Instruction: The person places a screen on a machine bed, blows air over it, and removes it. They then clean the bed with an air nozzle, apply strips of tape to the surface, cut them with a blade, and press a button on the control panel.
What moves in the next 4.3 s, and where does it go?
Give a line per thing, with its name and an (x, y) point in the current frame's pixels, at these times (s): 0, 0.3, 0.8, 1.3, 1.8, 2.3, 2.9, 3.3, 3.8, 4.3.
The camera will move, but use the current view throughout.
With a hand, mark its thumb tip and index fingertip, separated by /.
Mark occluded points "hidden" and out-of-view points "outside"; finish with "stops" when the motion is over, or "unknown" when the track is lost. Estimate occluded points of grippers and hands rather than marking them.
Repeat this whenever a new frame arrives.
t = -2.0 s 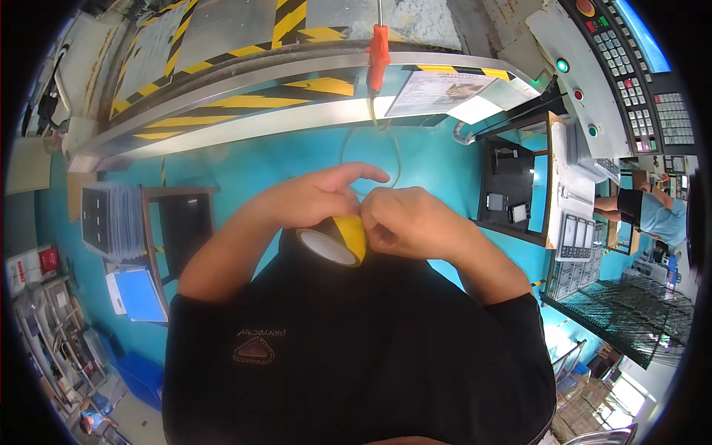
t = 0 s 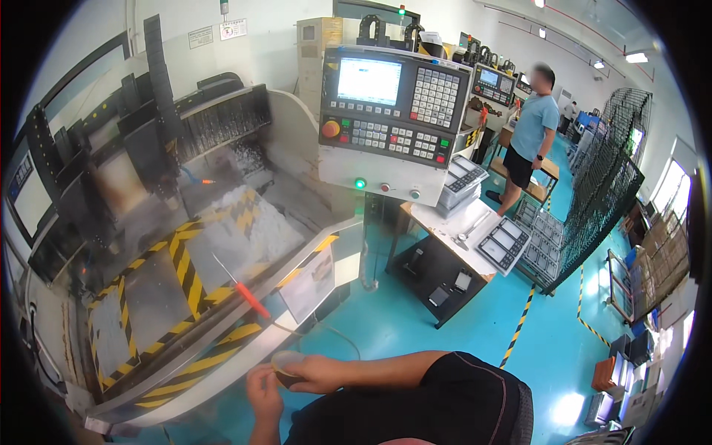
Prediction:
yellow and black striped tape roll: (287, 369) (294, 356) (351, 174) (430, 48) (428, 48) (431, 49) (431, 49) (431, 49) hidden hidden
yellow and black striped tape roll: hidden hidden (279, 383) (256, 384) (258, 380) (257, 381) (261, 375) (258, 375) (224, 384) (136, 359)
small metal cutter blade: hidden hidden hidden hidden hidden hidden hidden hidden (213, 334) (210, 287)
left hand: (274, 373)/(272, 369) (281, 378)/(278, 377) (264, 376)/(260, 368) (244, 385)/(241, 381) (247, 382)/(245, 377) (246, 384)/(244, 379) (248, 377)/(247, 372) (249, 379)/(247, 378) (218, 390)/(218, 384) (132, 364)/(127, 352)
right hand: (293, 389)/(288, 373) (295, 374)/(294, 358) (357, 182)/(356, 177) (426, 67)/(429, 63) (426, 68)/(434, 64) (442, 71)/(456, 69) (450, 69)/(455, 66) (462, 62)/(458, 54) (201, 323)/(204, 324) (209, 288)/(214, 288)

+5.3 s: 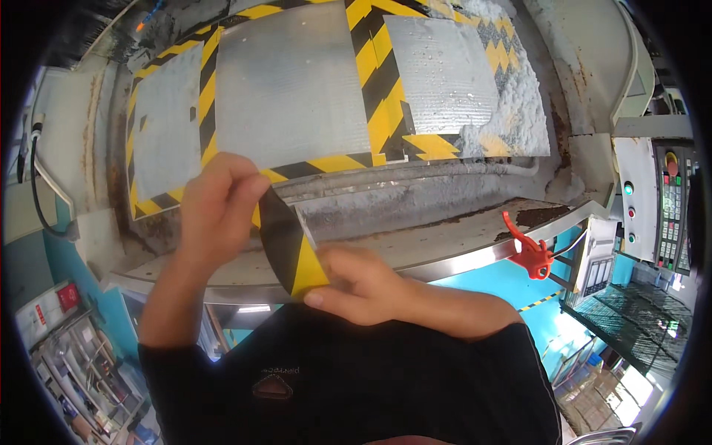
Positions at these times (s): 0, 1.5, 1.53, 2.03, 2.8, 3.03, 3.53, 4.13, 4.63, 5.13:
yellow and black striped tape roll: (298, 258) (359, 182) (358, 179) (356, 171) (363, 163) (364, 162) (360, 157) (360, 161) (364, 162) (369, 168)
left hand: (263, 186)/(253, 181) (319, 1)/outside (316, 2)/outside (316, 0)/(312, 3) outside outside outside (347, 16)/(348, 6) (353, 17)/outside (351, 60)/(352, 22)
right hand: (308, 301)/(316, 279) (347, 197)/(345, 193) (345, 196)/(343, 192) (344, 201)/(339, 194) (354, 176)/(347, 176) (356, 174)/(348, 177) (353, 170)/(348, 173) (353, 168)/(347, 172) (355, 170)/(350, 172) (360, 173)/(352, 175)

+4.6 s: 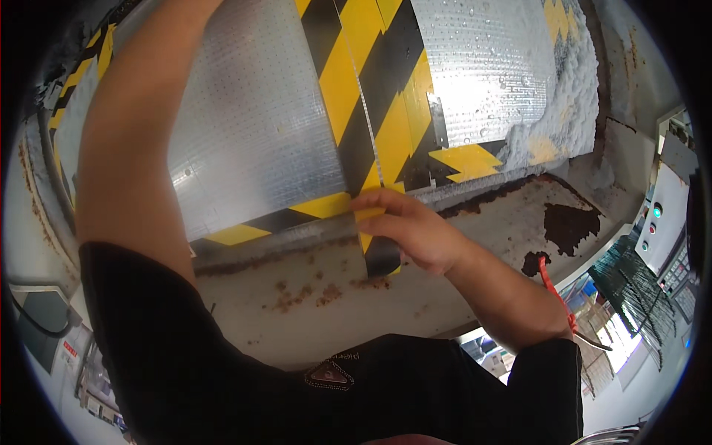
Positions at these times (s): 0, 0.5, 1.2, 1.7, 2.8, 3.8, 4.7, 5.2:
yellow and black striped tape roll: (379, 247) (387, 245) (382, 244) (377, 245) (377, 245) (377, 245) (443, 319) (380, 340)
small metal cutter blade: (437, 120) (437, 120) (437, 120) (424, 121) hidden (402, 117) stops
left hand: outside (328, 15)/outside (337, 236)/(387, 177) outside outside unknown
right hand: (361, 224)/(352, 210) (368, 221)/(355, 210) (381, 210)/(390, 186) (436, 141)/(448, 130) (415, 192)/(388, 178) (401, 199)/(420, 188) (434, 331)/(438, 314) (382, 363)/(388, 350)

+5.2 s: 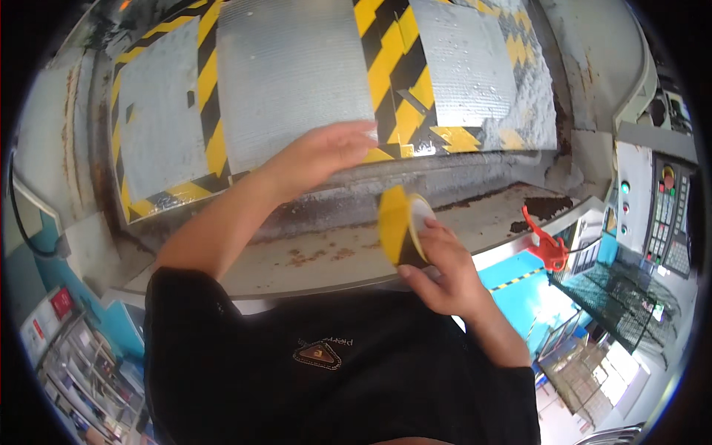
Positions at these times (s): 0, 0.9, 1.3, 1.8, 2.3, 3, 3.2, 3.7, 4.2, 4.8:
yellow and black striped tape roll: (407, 231) (357, 213) (395, 232) (425, 216) (387, 197) (384, 194) (382, 191) (384, 185) stops
left hand: (356, 131)/(372, 126) (343, 171)/(339, 171) (302, 84)/(300, 85) outside outside outside outside outside outside outside
right hand: (407, 265)/(413, 246) (358, 239)/(363, 232) (385, 252)/(391, 242) (426, 240)/(429, 227) (383, 205)/(362, 188) (377, 189)/(359, 177) (375, 188)/(357, 176) (375, 184)/(357, 172) (368, 191)/(352, 182) (368, 203)/(349, 187)

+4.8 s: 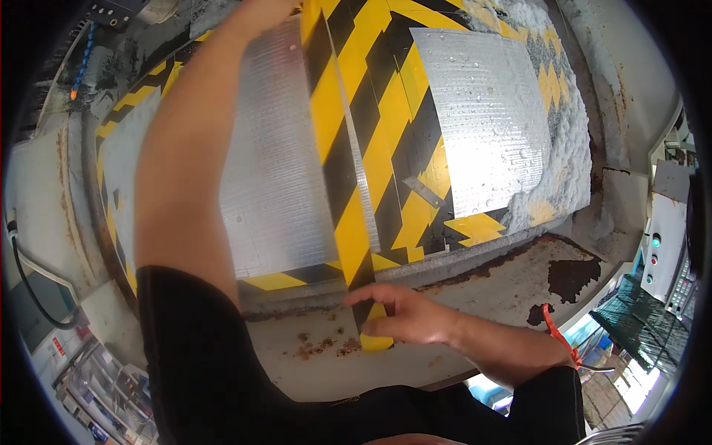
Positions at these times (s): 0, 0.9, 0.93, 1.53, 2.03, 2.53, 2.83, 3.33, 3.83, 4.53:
yellow and black striped tape roll: (374, 324) (376, 313) (375, 314) (375, 314) (376, 311) (377, 309) stops
left hand: outside (317, 10)/(306, 11) (318, 10)/(307, 11) (316, 11)/(304, 10) (317, 13)/(313, 6) (336, 35)/(326, 7) (336, 44)/(326, 9) (322, 106)/(345, 34) (318, 158)/(353, 106) (342, 295)/(387, 235)
right hand: (364, 330)/(346, 304) (364, 314)/(349, 288) (364, 314)/(349, 288) (364, 313)/(348, 287) (365, 309)/(351, 285) (366, 307)/(352, 282) (366, 303)/(353, 278) (370, 294)/(355, 274) (372, 291)/(357, 274) (368, 288)/(363, 270)

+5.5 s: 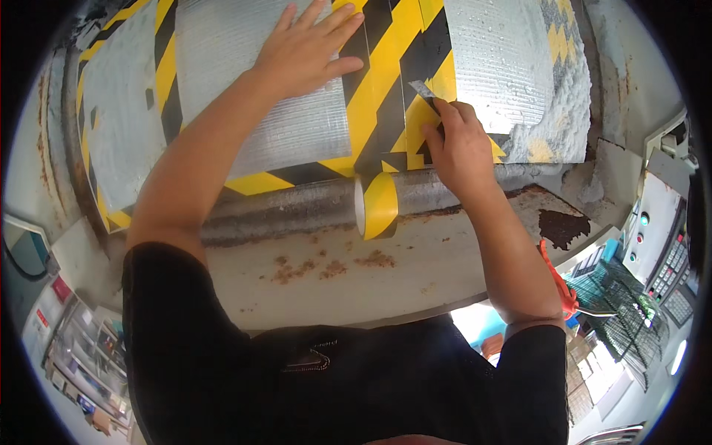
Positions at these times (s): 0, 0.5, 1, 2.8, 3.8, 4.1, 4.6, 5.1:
yellow and black striped tape roll: (376, 206) (376, 206) (376, 206) (254, 110) (270, 129) (270, 129) (270, 129) (280, 89)
small metal cutter blade: (425, 95) (423, 100) hidden (240, 122) (240, 122) (240, 122) (240, 122) hidden
red air blow gun: (563, 291) (563, 291) (563, 291) (563, 291) (382, 344) (390, 325) (584, 311) (575, 298)
left hand: (360, 67)/(357, 19) (364, 30)/outside unknown
right hand: (428, 128)/(436, 112) (440, 111)/(445, 102) (391, 158)/(366, 147) (306, 165)/(303, 136) (390, 350)/(407, 329) (392, 332)/(413, 315) (550, 313)/(559, 282) (350, 156)/(358, 99)

